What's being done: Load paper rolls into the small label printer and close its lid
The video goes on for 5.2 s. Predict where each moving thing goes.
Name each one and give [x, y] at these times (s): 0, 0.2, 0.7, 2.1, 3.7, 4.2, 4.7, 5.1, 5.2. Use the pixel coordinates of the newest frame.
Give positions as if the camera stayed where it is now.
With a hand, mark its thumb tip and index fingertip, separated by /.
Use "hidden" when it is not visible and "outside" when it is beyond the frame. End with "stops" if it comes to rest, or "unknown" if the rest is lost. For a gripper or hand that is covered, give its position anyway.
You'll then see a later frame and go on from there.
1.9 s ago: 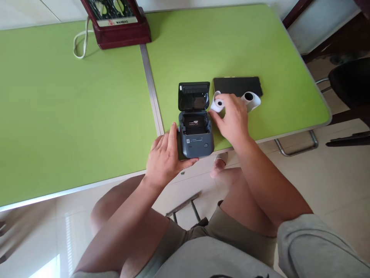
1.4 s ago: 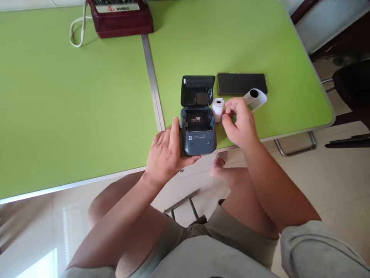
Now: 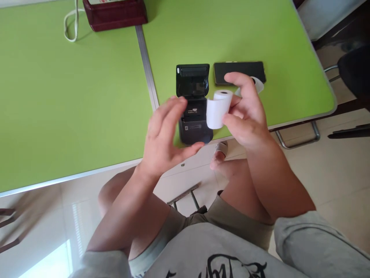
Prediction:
thick white paper roll with small core: [219, 109] [202, 125] [201, 121] [197, 119] [197, 103] [198, 105] [194, 107] [196, 117] [195, 118]
left hand: [206, 146]/[188, 102] [216, 141]/[207, 110] [202, 127]/[198, 110] [201, 130]/[199, 100] [165, 107]/[178, 117] unknown
right hand: [215, 119]/[223, 81] [207, 132]/[206, 96] [206, 116]/[201, 99] [197, 124]/[203, 121] [193, 109]/[195, 100] [188, 112]/[196, 102] [194, 106]/[194, 106] [203, 119]/[200, 126] [202, 126]/[200, 132]

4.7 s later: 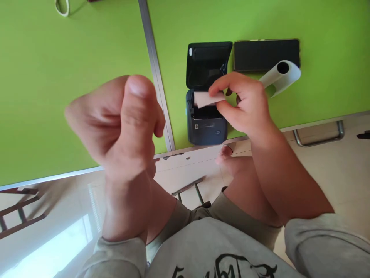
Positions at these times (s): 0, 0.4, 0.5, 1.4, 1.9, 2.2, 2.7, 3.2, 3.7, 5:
thick white paper roll with small core: [208, 99] [210, 113] [210, 114] [210, 125] [210, 125] [215, 131] [212, 132] [212, 130] [209, 122] [209, 122]
right hand: [208, 99]/[208, 99] [219, 115]/[215, 124] [217, 124]/[215, 132] [217, 98]/[229, 97] [215, 92]/[217, 104] [223, 100]/[215, 95] [228, 105]/[218, 94] [223, 103]/[214, 94] [212, 95]/[213, 89] [221, 83]/[228, 69]

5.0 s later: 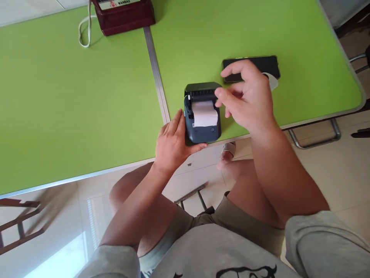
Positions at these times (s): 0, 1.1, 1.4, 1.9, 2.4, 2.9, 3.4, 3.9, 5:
thick white paper roll with small core: [204, 113] [244, 91] [247, 96] [234, 97] stops
thin white paper roll with wide black core: [271, 80] [271, 80] [271, 80] [266, 81] [263, 81] [208, 101] [201, 111] [204, 115] [205, 123]
left hand: [210, 144]/[185, 112] [209, 147]/[188, 114] [209, 146]/[188, 113] [210, 147]/[188, 113] [208, 143]/[188, 113] [208, 143]/[187, 114] [210, 145]/[188, 110] [206, 147]/[200, 123] [210, 143]/[182, 106]
right hand: [211, 92]/[217, 81] [242, 90]/[235, 80] [230, 101]/[238, 94] [237, 96]/[241, 76] [251, 86]/[264, 63] [213, 106]/[201, 96] [204, 113]/[203, 121] [215, 89]/[214, 63] [209, 103]/[224, 126]

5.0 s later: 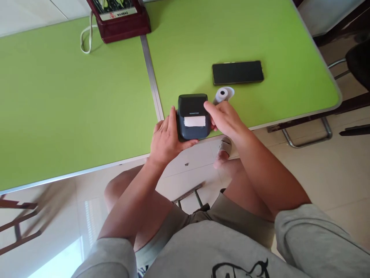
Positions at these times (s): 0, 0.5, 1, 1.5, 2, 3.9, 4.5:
thin white paper roll with wide black core: [195, 121] [195, 121] [195, 121] [195, 121] [195, 121] [253, 81] [250, 84]
right hand: [199, 103]/[213, 123] [202, 98]/[211, 124] [203, 111]/[216, 125] [200, 114]/[216, 124] [197, 120]/[215, 121] [238, 89]/[240, 81] [215, 102]/[215, 79]

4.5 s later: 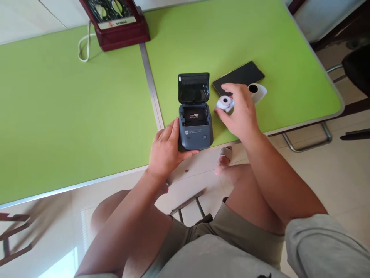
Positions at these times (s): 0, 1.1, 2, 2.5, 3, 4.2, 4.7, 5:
thick white paper roll with small core: [225, 103] [193, 109] [195, 126] [195, 133] stops
left hand: [201, 150]/[180, 116] [201, 151]/[179, 118] [198, 151]/[194, 131] [199, 151]/[189, 121] [200, 150]/[185, 118] [198, 152]/[180, 121] stops
right hand: [218, 111]/[217, 87] [199, 114]/[195, 110] [213, 99]/[215, 76] [201, 114]/[213, 113] [201, 115]/[218, 117] [195, 117]/[208, 114] [201, 125]/[216, 113] [198, 103]/[212, 102]

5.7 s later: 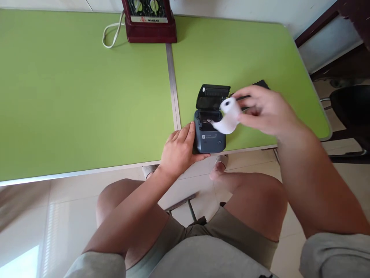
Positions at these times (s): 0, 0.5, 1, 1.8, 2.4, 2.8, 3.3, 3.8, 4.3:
thick white paper roll with small core: [230, 113] [242, 114] [238, 111] stops
thin white paper roll with wide black core: [270, 108] [270, 108] [270, 108] [219, 117] [210, 121] [210, 130] [211, 138] stops
left hand: [210, 155]/[194, 123] [210, 155]/[194, 122] [211, 153]/[193, 122] [212, 155]/[194, 122] [211, 154]/[194, 122] [208, 152]/[206, 134] [209, 153]/[204, 136] [206, 154]/[205, 126] [212, 152]/[192, 121]
right hand: [232, 119]/[228, 103] [226, 118]/[234, 114] [256, 114]/[275, 95] [218, 119]/[210, 111] [210, 121]/[210, 126] [223, 113]/[220, 116] [239, 92]/[244, 104] [215, 121]/[232, 136] [223, 117]/[231, 136]

